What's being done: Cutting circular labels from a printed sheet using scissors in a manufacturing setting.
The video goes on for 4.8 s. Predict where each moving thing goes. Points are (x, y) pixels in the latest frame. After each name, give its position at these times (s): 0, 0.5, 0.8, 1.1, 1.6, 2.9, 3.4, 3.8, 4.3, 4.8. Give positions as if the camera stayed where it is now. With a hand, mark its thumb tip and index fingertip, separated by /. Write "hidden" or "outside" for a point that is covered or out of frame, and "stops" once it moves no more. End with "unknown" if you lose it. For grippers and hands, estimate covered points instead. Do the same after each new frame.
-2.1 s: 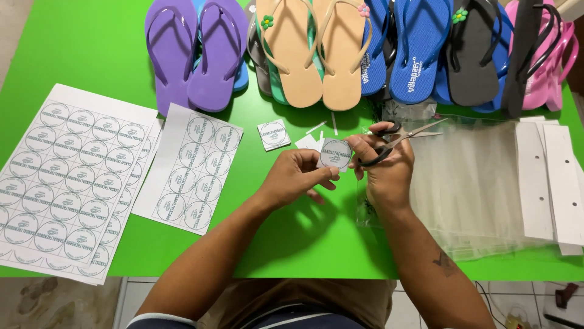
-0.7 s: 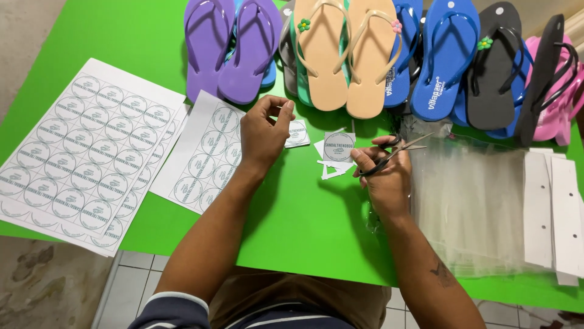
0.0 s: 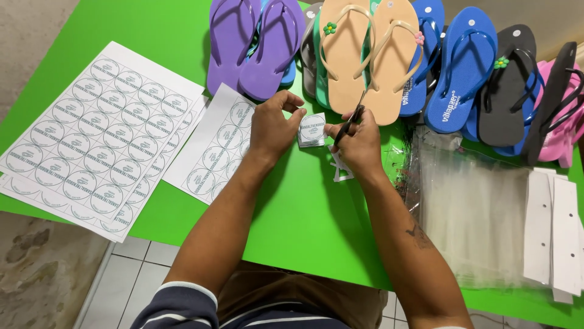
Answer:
black-handled scissors: (352, 119) (345, 117) (347, 120) (374, 114) (376, 159) (393, 162) (448, 156) (439, 156) (430, 156) (433, 159)
partial sheet of round labels: (215, 144) (215, 144) (215, 144) (215, 144) (215, 144) (253, 158) (375, 112) (364, 106) (346, 106) (321, 88)
left hand: (302, 110)/(302, 105) (303, 135)/(308, 124) (301, 136)/(307, 124) (301, 135)/(308, 124) (302, 136)/(307, 124) (256, 125)/(251, 73) (409, 177)/(374, 192) (379, 129)/(366, 164) (374, 137)/(361, 161) (350, 125)/(344, 140)
right hand: (325, 126)/(343, 120) (323, 129)/(341, 123) (327, 126)/(343, 123) (345, 110)/(363, 110) (350, 156)/(373, 154) (360, 163)/(377, 151) (419, 142)/(437, 153) (408, 142)/(429, 150) (406, 141)/(427, 145) (419, 143)/(412, 141)

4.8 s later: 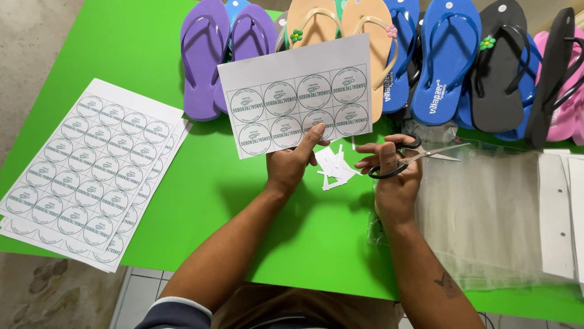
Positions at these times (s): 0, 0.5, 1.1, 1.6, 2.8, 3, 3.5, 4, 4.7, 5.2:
black-handled scissors: (411, 158) (363, 161) (326, 193) (326, 180) (335, 169) (336, 168) stops
partial sheet of round labels: (297, 96) (284, 93) (286, 94) (282, 107) (277, 93) (289, 99) stops
left hand: (321, 132)/(320, 147) (310, 123)/(310, 144) (312, 125)/(306, 118) (305, 130)/(313, 149) (306, 124)/(311, 123) (315, 121)/(330, 137) (317, 123)/(330, 145) (320, 123)/(331, 141) (320, 126)/(330, 137) (318, 125)/(329, 131)
right hand: (393, 143)/(389, 140) (336, 163)/(341, 170) (318, 188)/(335, 207) (315, 201)/(321, 190) (333, 179)/(324, 192) (333, 177)/(326, 191) (337, 174)/(328, 191) (336, 174)/(328, 191) (332, 172)/(331, 192) (332, 171)/(331, 193)

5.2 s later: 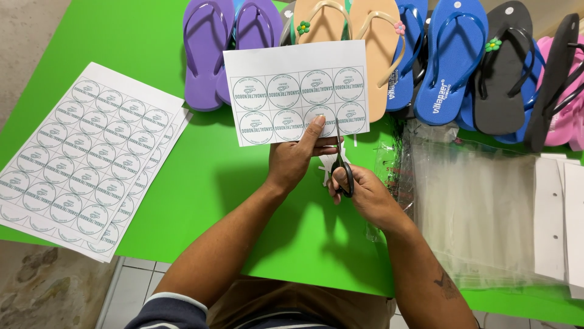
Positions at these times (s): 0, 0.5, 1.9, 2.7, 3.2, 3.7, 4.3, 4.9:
black-handled scissors: (339, 160) (337, 161) (340, 160) (346, 157) (345, 156) (345, 156) (345, 154) (354, 156)
partial sheet of round labels: (297, 93) (296, 97) (303, 97) (317, 102) (315, 102) (315, 101) (315, 103) (325, 103)
left hand: (325, 120)/(334, 126) (325, 107)/(329, 127) (326, 132)/(323, 126) (337, 134)/(328, 127) (337, 133)/(328, 127) (337, 132)/(327, 127) (324, 127)/(315, 117) (331, 129)/(323, 118)
right hand: (335, 167)/(334, 189) (331, 172)/(331, 188) (332, 168)/(331, 187) (340, 163)/(332, 182) (339, 164)/(332, 182) (339, 163)/(335, 183) (338, 163)/(336, 184) (346, 159)/(336, 180)

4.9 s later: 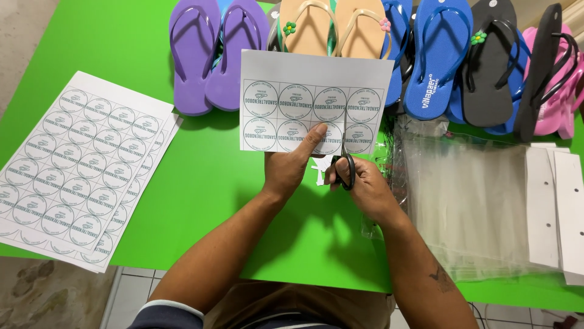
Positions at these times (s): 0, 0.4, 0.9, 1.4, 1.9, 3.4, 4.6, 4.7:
black-handled scissors: (344, 154) (343, 155) (343, 154) (347, 152) (347, 151) (358, 155) stops
partial sheet of round labels: (313, 102) (313, 103) (312, 103) (318, 105) (316, 105) (324, 118) stops
left hand: (320, 129)/(312, 118) (319, 130)/(311, 118) (324, 128)/(315, 118) (327, 133)/(319, 125) (332, 133)/(323, 135) (331, 141)/(328, 135) (326, 137)/(324, 127) (325, 137)/(324, 128)
right hand: (337, 158)/(328, 179) (337, 157)/(327, 178) (335, 158)/(329, 181) (338, 156)/(332, 179) (342, 151)/(330, 181) (355, 157)/(337, 182) (350, 155)/(337, 187) (352, 155)/(338, 187)

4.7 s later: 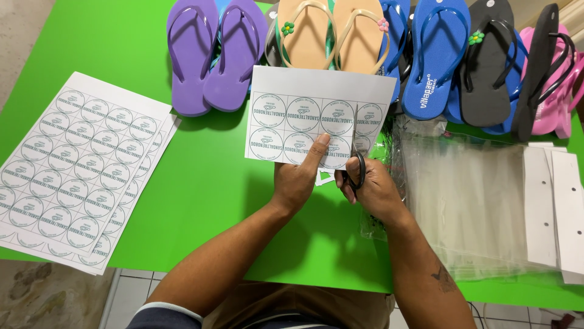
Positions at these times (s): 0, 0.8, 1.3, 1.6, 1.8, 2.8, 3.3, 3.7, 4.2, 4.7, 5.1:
black-handled scissors: (355, 154) (353, 151) (365, 146) (365, 147) (365, 147) (371, 144) (370, 143) (375, 142) (373, 136) (380, 135) (441, 140)
partial sheet of round labels: (318, 118) (316, 117) (325, 122) (324, 122) (324, 122) (326, 124) (325, 124) (327, 124) (323, 125) (268, 113) (227, 128)
left hand: (324, 137)/(323, 128) (324, 135)/(321, 126) (339, 145)/(328, 128) (340, 145)/(329, 126) (338, 144)/(327, 127) (344, 149)/(332, 130) (344, 148)/(331, 126) (344, 143)/(337, 130) (353, 144)/(340, 136) (295, 127)/(303, 132) (267, 118)/(286, 121)
right hand: (351, 155)/(337, 187) (346, 156)/(338, 186) (362, 152)/(349, 187) (364, 151)/(351, 187) (360, 150)/(350, 189) (367, 144)/(358, 190) (364, 144)/(358, 190) (374, 141)/(360, 187) (370, 140)/(358, 180) (380, 135)/(355, 164) (423, 126)/(410, 127)

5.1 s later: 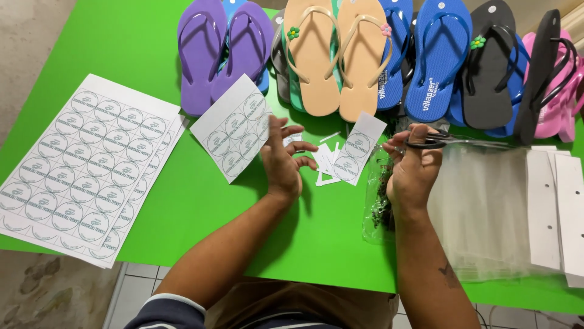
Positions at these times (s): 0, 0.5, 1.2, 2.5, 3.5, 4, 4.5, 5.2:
black-handled scissors: (442, 141) (430, 140) (394, 147) (386, 138) (394, 133) (404, 131) (403, 130) (366, 146)
partial sheet of round labels: (234, 128) (213, 186) stops
paper strip with two labels: (359, 149) (358, 148) (339, 132) (322, 124) (331, 133) (337, 131) (336, 132) (322, 117)
left hand: (272, 119)/(290, 123) (353, 181)/(351, 164) (328, 141)/(328, 114) (330, 131)/(325, 138) (339, 139)/(334, 145) (341, 140)/(337, 145) (343, 142)/(340, 144) (343, 137)/(336, 141)
right hand: (424, 128)/(411, 129) (424, 124)/(409, 127) (355, 148)/(378, 133) (362, 144)/(380, 138) (366, 140)/(388, 134) (374, 137)/(397, 130) (373, 137)/(395, 131) (343, 152)/(366, 144)

